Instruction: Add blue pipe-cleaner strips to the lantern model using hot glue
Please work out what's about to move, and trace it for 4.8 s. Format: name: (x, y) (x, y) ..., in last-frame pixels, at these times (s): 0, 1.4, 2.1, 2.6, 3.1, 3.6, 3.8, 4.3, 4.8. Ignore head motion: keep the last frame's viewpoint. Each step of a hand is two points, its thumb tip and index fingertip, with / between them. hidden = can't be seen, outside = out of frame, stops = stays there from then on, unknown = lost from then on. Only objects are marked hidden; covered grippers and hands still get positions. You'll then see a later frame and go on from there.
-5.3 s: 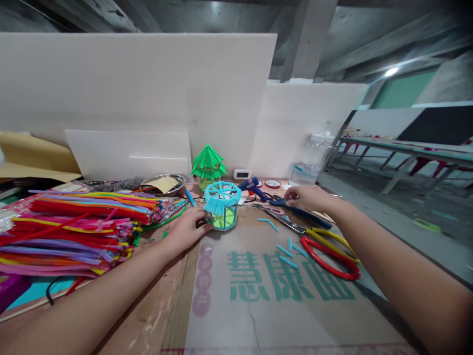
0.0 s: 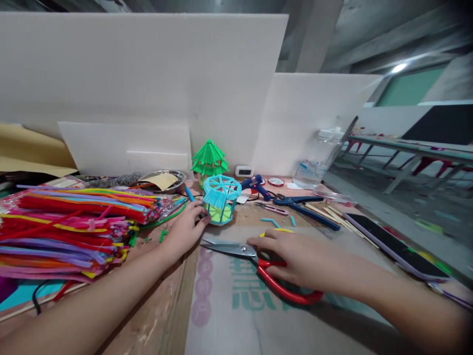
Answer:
dark blue hot glue gun: (253, 182) (253, 182) (253, 182) (253, 184) (274, 172) (272, 201) (272, 204) stops
left hand: (209, 217)/(207, 221) (210, 218)/(208, 221) (209, 218)/(207, 221) (209, 220)/(208, 221) (209, 221)/(208, 222) (214, 225)/(212, 225) stops
right hand: (269, 267)/(248, 248) (242, 209)/(242, 199) (319, 208)/(311, 208) (257, 192)/(256, 185) (266, 179)/(268, 184) (262, 212)/(268, 215) (263, 214)/(266, 221) (259, 215)/(274, 224) (261, 213)/(277, 224)

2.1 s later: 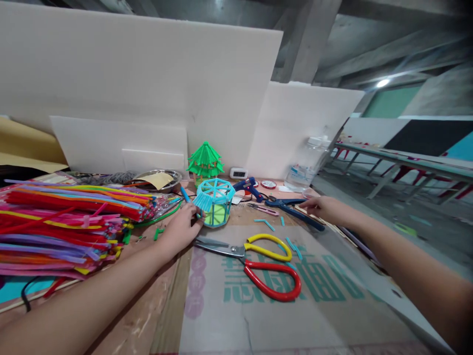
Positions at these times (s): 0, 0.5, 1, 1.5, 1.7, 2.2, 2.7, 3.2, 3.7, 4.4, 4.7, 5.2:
dark blue hot glue gun: (247, 185) (246, 185) (264, 174) (261, 199) (261, 202) (257, 204) (258, 204) (258, 204) (259, 205) (260, 209) (260, 209) (254, 205)
right hand: (307, 209)/(300, 209) (250, 193)/(249, 186) (259, 180)/(260, 185) (254, 211)/(259, 214) (255, 212)/(257, 219) (251, 213)/(265, 222) (253, 212)/(267, 222) (250, 214)/(268, 222) (250, 215)/(260, 218) (252, 216)/(263, 220) (252, 218)/(264, 220) (254, 217)/(255, 220)

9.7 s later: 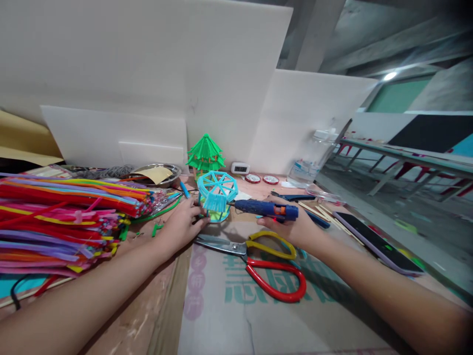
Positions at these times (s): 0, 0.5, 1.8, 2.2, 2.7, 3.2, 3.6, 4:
dark blue hot glue gun: (266, 209) (267, 208) (269, 208) (269, 207) (269, 208) (264, 214) (269, 186) (251, 179)
right hand: (256, 221)/(260, 213) (257, 220)/(262, 218) (258, 218)/(260, 206) (257, 216)/(260, 206) (260, 219)/(261, 207) (258, 225)/(259, 213) (264, 194)/(263, 194) (249, 188)/(252, 186)

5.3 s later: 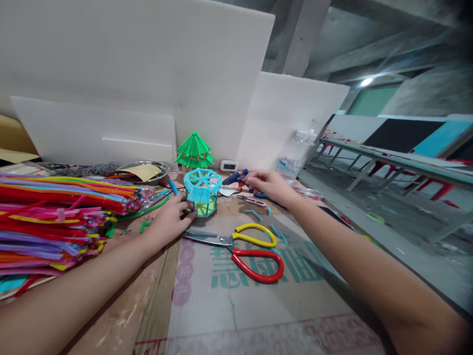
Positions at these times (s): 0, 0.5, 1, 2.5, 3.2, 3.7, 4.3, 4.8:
short light blue strip: (248, 211) (248, 211) hidden (219, 191) (213, 197) (193, 179) (202, 184) (212, 201)
left hand: (196, 211)/(194, 215) (197, 211)/(193, 215) (197, 211)/(193, 215) (198, 213)/(195, 216) (212, 197)/(210, 204) (192, 177)/(187, 188) (199, 182)/(192, 194) (208, 206)/(210, 191)
right hand: (245, 179)/(244, 184) (293, 185)/(295, 188) (250, 210)/(249, 213) (221, 190)/(225, 198) (214, 199)/(209, 189) (227, 201)/(234, 206) (234, 183)/(222, 187) (214, 205)/(215, 215)

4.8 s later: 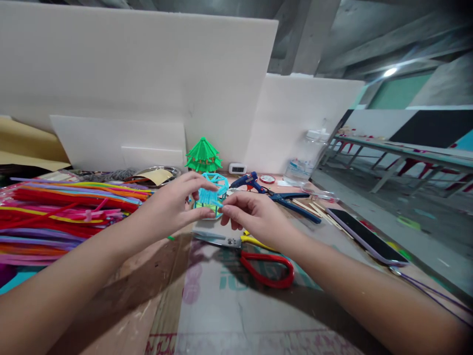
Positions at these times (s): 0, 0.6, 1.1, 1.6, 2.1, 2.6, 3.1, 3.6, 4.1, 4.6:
short light blue strip: (218, 204) (224, 194) (235, 180) (242, 176) (231, 191) (225, 198) (224, 199) (222, 204) stops
left hand: (215, 208)/(217, 194) (211, 207)/(212, 199) (218, 219)/(211, 233) (177, 197)/(182, 196) (198, 208)/(197, 212) (200, 210)/(200, 212) stops
right hand: (221, 208)/(221, 217) (226, 194)/(229, 206) (237, 184)/(237, 192) (243, 178)/(246, 187) (232, 195)/(234, 202) (227, 199)/(230, 208) (225, 202)/(230, 211) (223, 208)/(226, 215) (223, 210)/(226, 217) (225, 206)/(227, 215)

